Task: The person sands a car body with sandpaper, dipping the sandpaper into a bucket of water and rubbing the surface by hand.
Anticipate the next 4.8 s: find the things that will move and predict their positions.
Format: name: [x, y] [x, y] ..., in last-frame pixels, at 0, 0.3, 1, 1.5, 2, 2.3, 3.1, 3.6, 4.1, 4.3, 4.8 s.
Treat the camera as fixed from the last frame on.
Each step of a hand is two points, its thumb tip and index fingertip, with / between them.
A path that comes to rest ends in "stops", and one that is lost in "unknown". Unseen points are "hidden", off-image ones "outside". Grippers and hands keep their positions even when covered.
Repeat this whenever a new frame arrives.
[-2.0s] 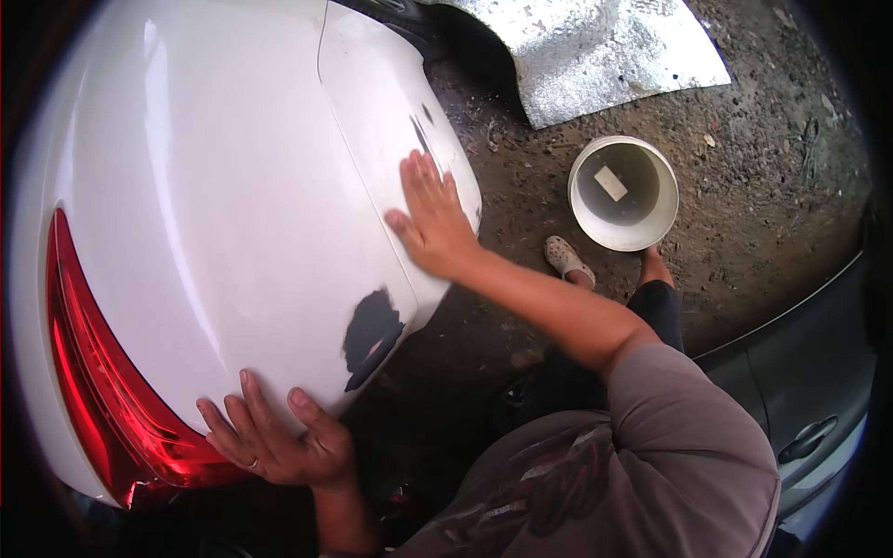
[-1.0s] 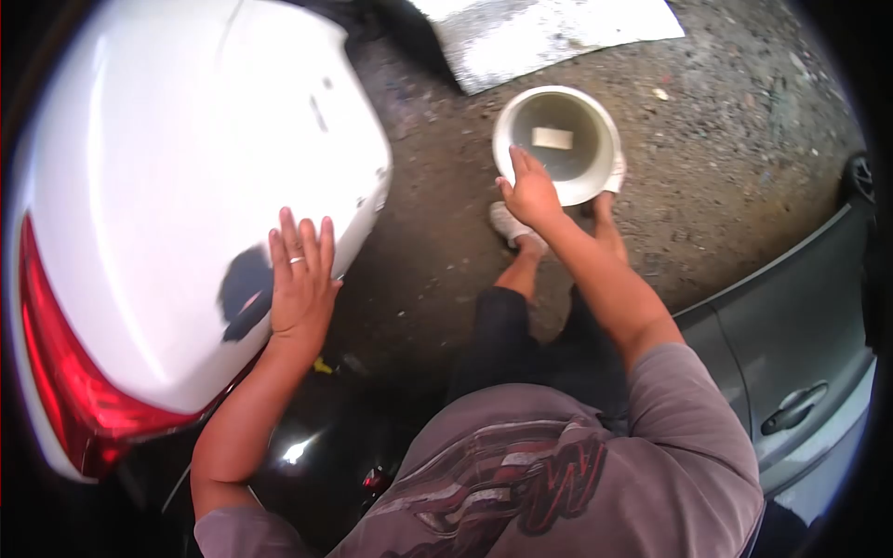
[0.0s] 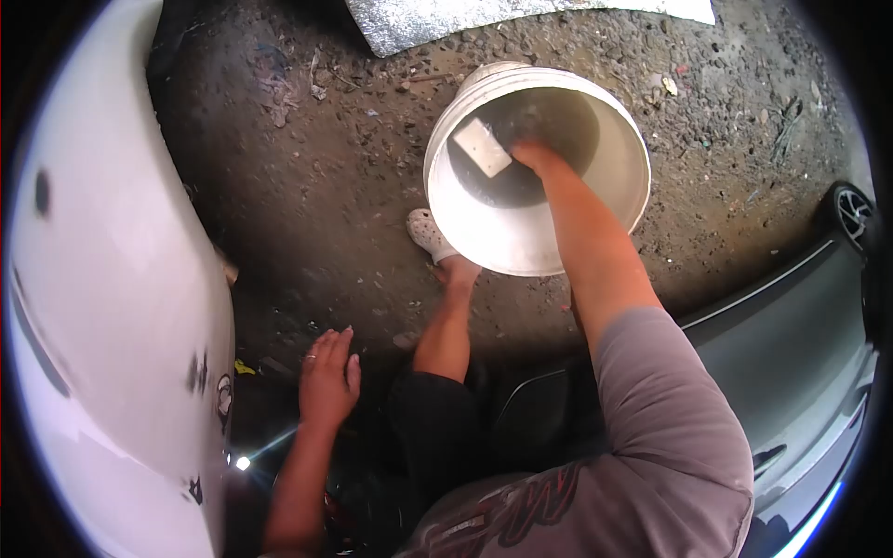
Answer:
black sandpaper with olive backing: hidden [537, 157] [531, 140] [545, 147] hidden hidden hidden hidden hidden hidden hidden
left hand: [352, 360]/[347, 333] [344, 394]/[335, 365] [366, 439]/[354, 417] [385, 430]/[373, 408] unknown
right hand: [502, 143]/[511, 133] [546, 151]/[538, 154] [543, 118]/[538, 123] [548, 126]/[536, 130] unknown

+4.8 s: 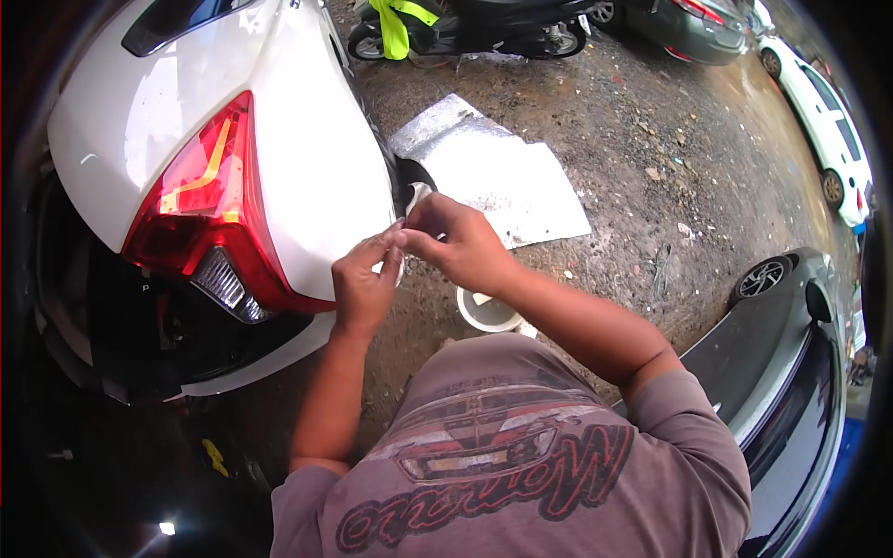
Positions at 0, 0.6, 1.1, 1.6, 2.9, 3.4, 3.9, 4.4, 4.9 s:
black sandpaper with olive backing: [413, 216] [409, 216] [404, 224] [417, 221] [397, 215] [412, 202] [423, 190] [430, 217] [443, 219]
left hand: [398, 244]/[392, 219] [412, 256]/[396, 233] [344, 244]/[355, 222] [331, 243]/[344, 207] [359, 231]/[356, 202] [362, 214]/[367, 226] [384, 204]/[385, 198] [394, 211]/[403, 202] [410, 214]/[416, 207]
right hand: [406, 231]/[418, 224] [411, 230]/[409, 242] [458, 199]/[460, 205] [477, 187]/[482, 192] [436, 211]/[420, 213] [451, 210]/[435, 181] [456, 153]/[452, 136] [446, 177]/[442, 165] [470, 177]/[470, 182]

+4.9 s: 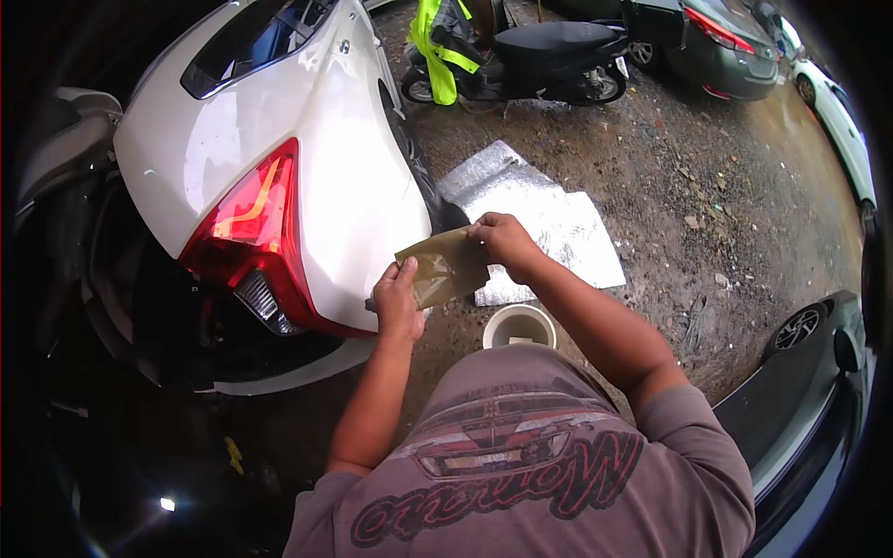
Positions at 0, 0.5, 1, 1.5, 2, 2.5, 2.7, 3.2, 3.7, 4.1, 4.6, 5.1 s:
black sandpaper with olive backing: [442, 266] [472, 274] [491, 278] [503, 275] [505, 255] [533, 259] [494, 249] [479, 240] [443, 231] [446, 232] [461, 254] [480, 267]
left hand: [412, 261]/[419, 255] [444, 274]/[440, 250] [467, 261]/[470, 262] [479, 251]/[487, 251] [478, 236]/[492, 236] [440, 219]/[453, 224] [448, 216]/[462, 221] [458, 227]/[465, 221] [424, 217]/[435, 213] [418, 232]/[423, 224] [416, 250]/[431, 240] [459, 258]/[458, 243]
right hand: [469, 230]/[470, 235] [485, 235]/[481, 232] [495, 233]/[490, 226] [511, 232]/[510, 227] [528, 231]/[527, 227] [528, 209]/[526, 209] [495, 204]/[486, 200] [471, 188]/[465, 182] [483, 205]/[457, 201] [473, 220]/[474, 224] [497, 228]/[484, 230] [479, 245]/[465, 252]

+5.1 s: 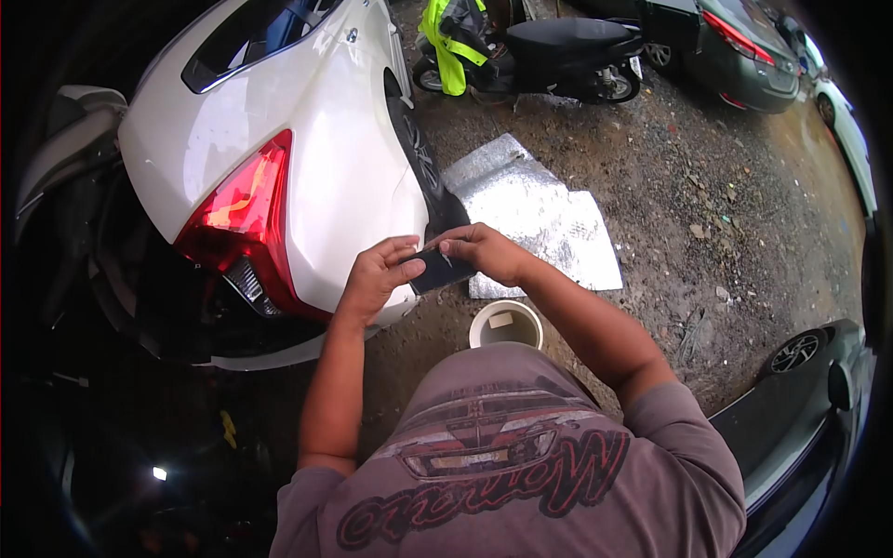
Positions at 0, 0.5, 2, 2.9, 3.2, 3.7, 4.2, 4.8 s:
black sandpaper with olive backing: [440, 266] [447, 293] [510, 356] [359, 224] [362, 187] [388, 185] [334, 231] [334, 169]
left hand: [417, 257]/[418, 242] [431, 281]/[433, 280] [328, 266]/[312, 238] [292, 250]/[272, 224] [291, 247]/[276, 226] [288, 251]/[277, 232] stops
right hand: [440, 245]/[428, 251] [451, 275]/[437, 273] [509, 351]/[509, 351] [341, 240]/[354, 215] [372, 182]/[372, 169] [389, 179]/[387, 173] [330, 255]/[324, 225] [318, 192]/[322, 169]

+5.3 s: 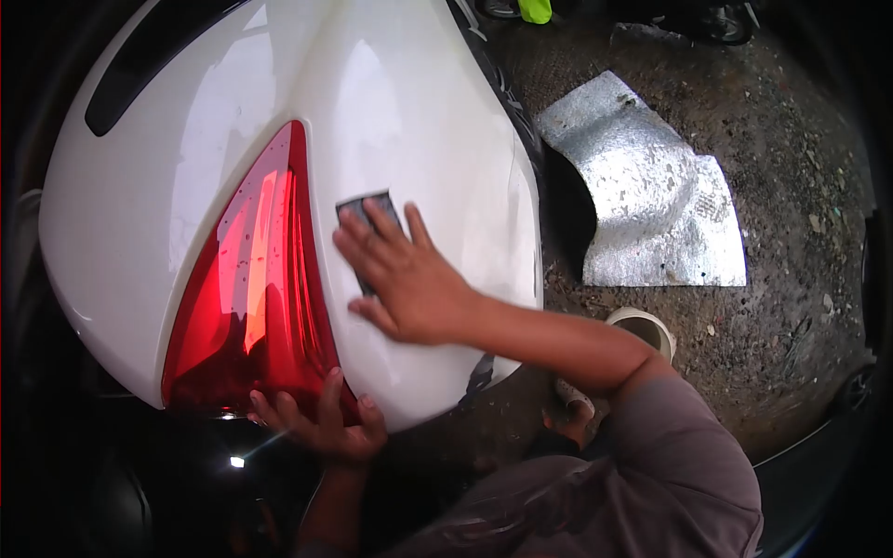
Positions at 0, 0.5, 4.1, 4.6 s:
black sandpaper with olive backing: [371, 237] [365, 261] hidden hidden

